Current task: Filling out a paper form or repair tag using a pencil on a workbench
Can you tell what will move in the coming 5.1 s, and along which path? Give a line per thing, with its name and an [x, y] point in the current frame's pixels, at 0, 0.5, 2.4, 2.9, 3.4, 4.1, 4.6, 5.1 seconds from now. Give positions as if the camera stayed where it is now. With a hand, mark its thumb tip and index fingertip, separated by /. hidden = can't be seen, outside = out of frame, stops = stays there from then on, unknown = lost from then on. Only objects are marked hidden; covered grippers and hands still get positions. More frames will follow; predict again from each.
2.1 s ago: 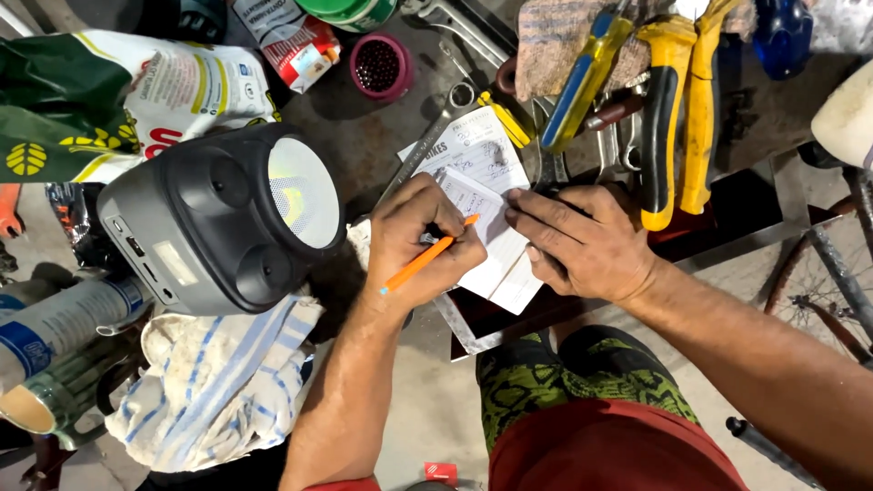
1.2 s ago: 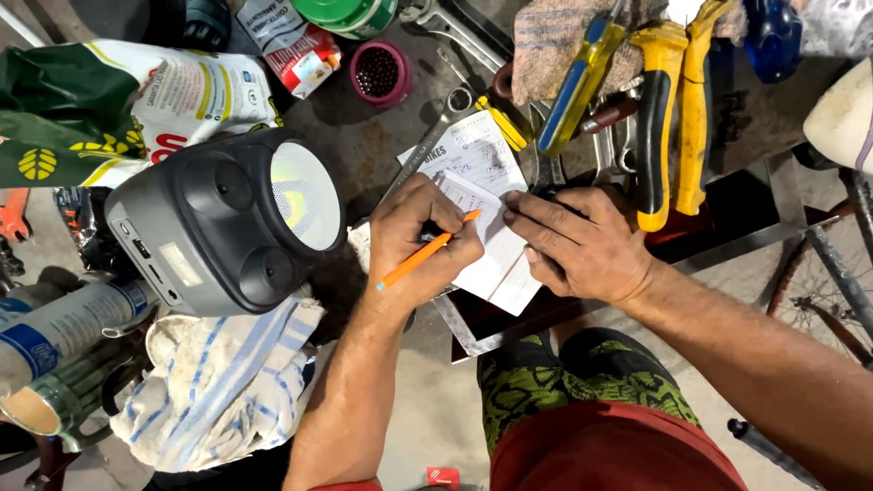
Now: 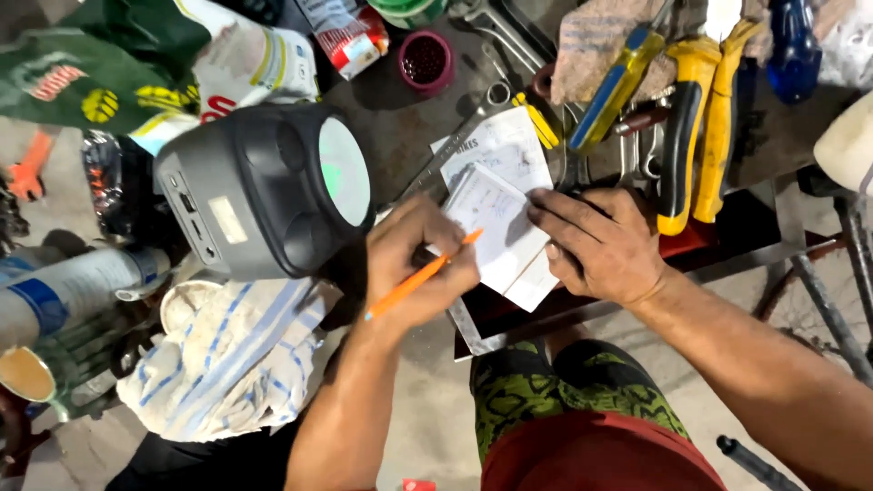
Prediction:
orange pen: [421, 276] [410, 295] hidden [407, 286] [414, 292] stops
left hand: [467, 239]/[448, 250] [460, 271]/[436, 280] [456, 235]/[473, 244] [458, 268]/[430, 272] [464, 266]/[438, 279] [455, 267]/[432, 280] [447, 262]/[427, 277] [456, 265]/[434, 279]
right hand: [547, 243]/[526, 211] [544, 244]/[522, 210] [551, 200]/[560, 195] [539, 223]/[533, 190] [543, 219]/[536, 187] stops

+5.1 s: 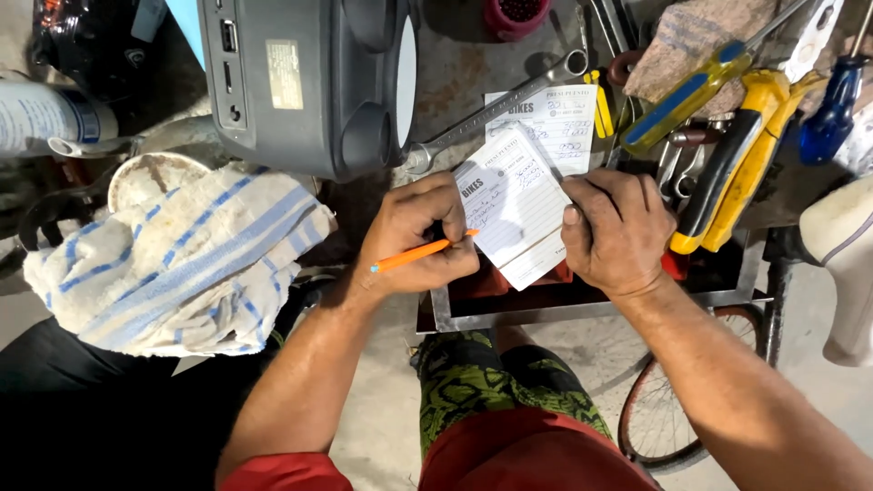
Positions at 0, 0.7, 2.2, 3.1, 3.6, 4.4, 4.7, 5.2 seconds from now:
orange pen: [421, 251] [419, 261] [419, 259] [423, 250] [430, 247] [434, 241] stops
left hand: [470, 234]/[447, 241] [459, 229]/[442, 241] [459, 228]/[440, 240] [481, 242]/[455, 240] [483, 234]/[459, 237] [483, 226]/[461, 227] stops

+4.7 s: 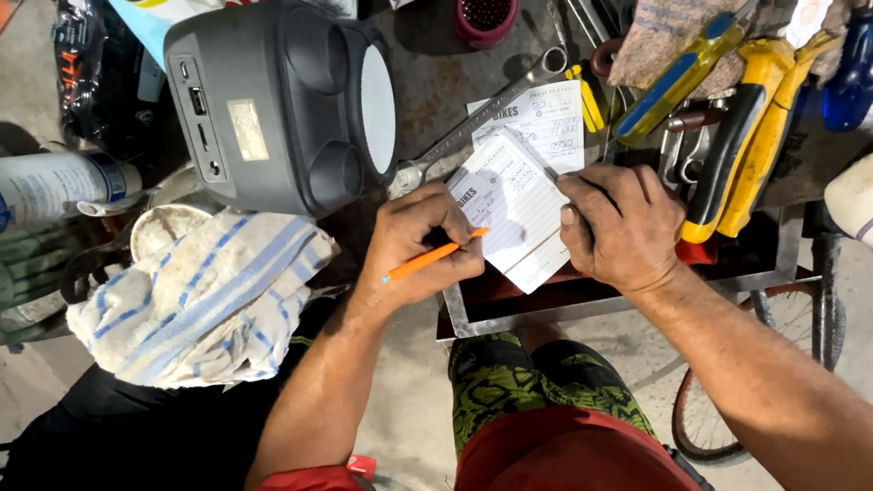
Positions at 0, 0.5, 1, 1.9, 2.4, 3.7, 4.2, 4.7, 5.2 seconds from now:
orange pen: [431, 256] [431, 254] [434, 250] [446, 224] [460, 214] [466, 214] [468, 210] [470, 207] [472, 201]
left hand: [479, 238]/[455, 243] [481, 234]/[456, 239] [484, 230]/[459, 234] [502, 208]/[479, 210] [511, 197]/[489, 202] [512, 193]/[492, 200] [519, 193]/[495, 198] [522, 190]/[496, 194] [525, 187]/[498, 186]

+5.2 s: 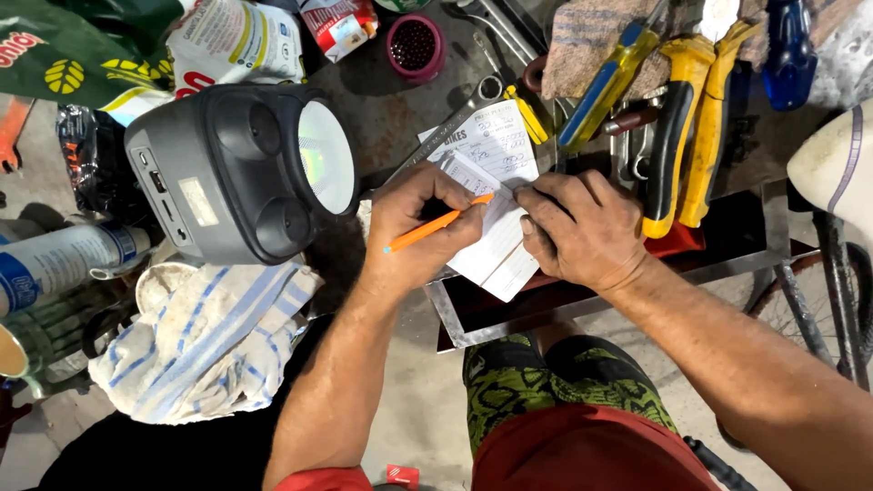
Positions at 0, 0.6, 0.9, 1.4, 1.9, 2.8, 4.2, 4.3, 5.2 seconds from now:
orange pen: [434, 225] [393, 284] [390, 296] [400, 295] [399, 291] [410, 285] [415, 271] [415, 271] [427, 241]
left hand: [482, 205]/[456, 208] [446, 250]/[423, 261] [441, 276]/[416, 282] [445, 272]/[422, 280] [445, 267]/[421, 276] [450, 260]/[427, 269] [457, 249]/[434, 254] [458, 248]/[435, 252] [482, 221]/[455, 224]

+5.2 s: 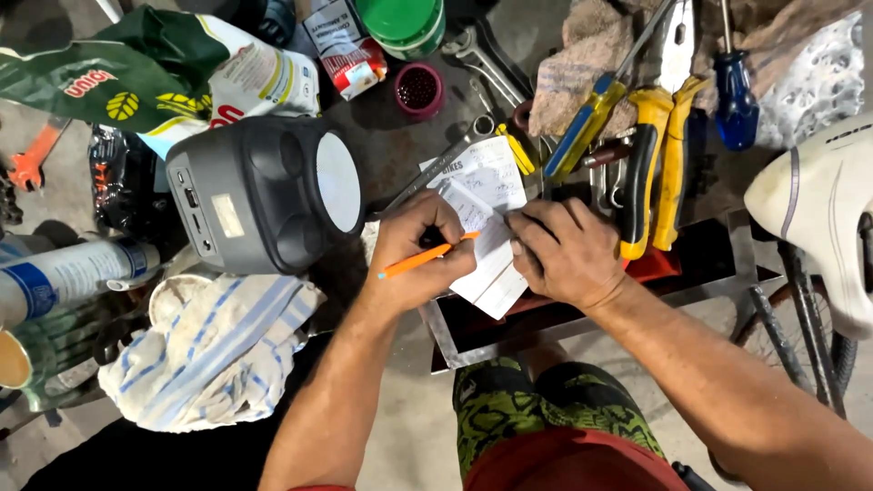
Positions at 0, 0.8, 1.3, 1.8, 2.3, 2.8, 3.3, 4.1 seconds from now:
orange pen: [424, 256] [435, 257] [435, 254] [435, 252] [439, 249] [441, 243] [421, 235] [376, 278]
left hand: [475, 239]/[450, 242] [474, 237]/[454, 246] [477, 235]/[456, 242] [478, 232]/[457, 239] [480, 229]/[457, 236] [481, 226]/[459, 231] [472, 225]/[447, 227] [390, 248]/[394, 249]

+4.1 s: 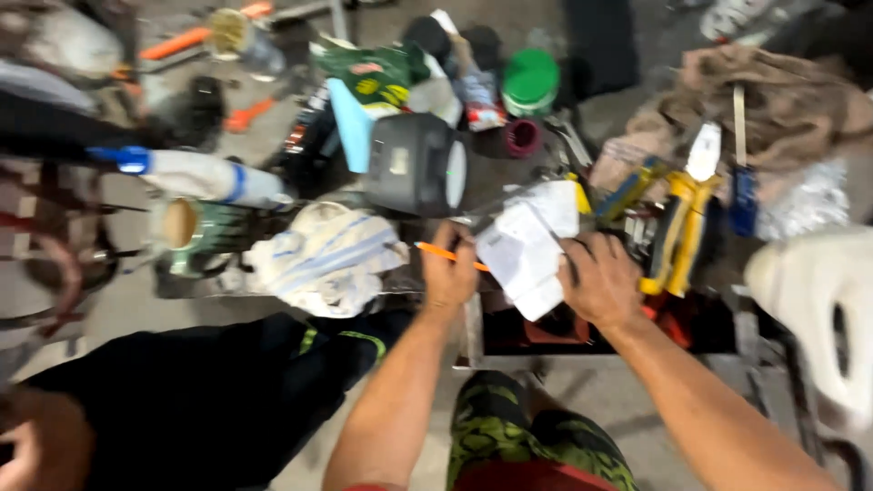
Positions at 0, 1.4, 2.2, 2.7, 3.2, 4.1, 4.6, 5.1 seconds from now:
left hand: [466, 236]/[468, 238] [477, 232]/[480, 236] [467, 231]/[468, 251] [474, 231]/[465, 248] [472, 231]/[458, 253] [453, 232]/[459, 261] stops

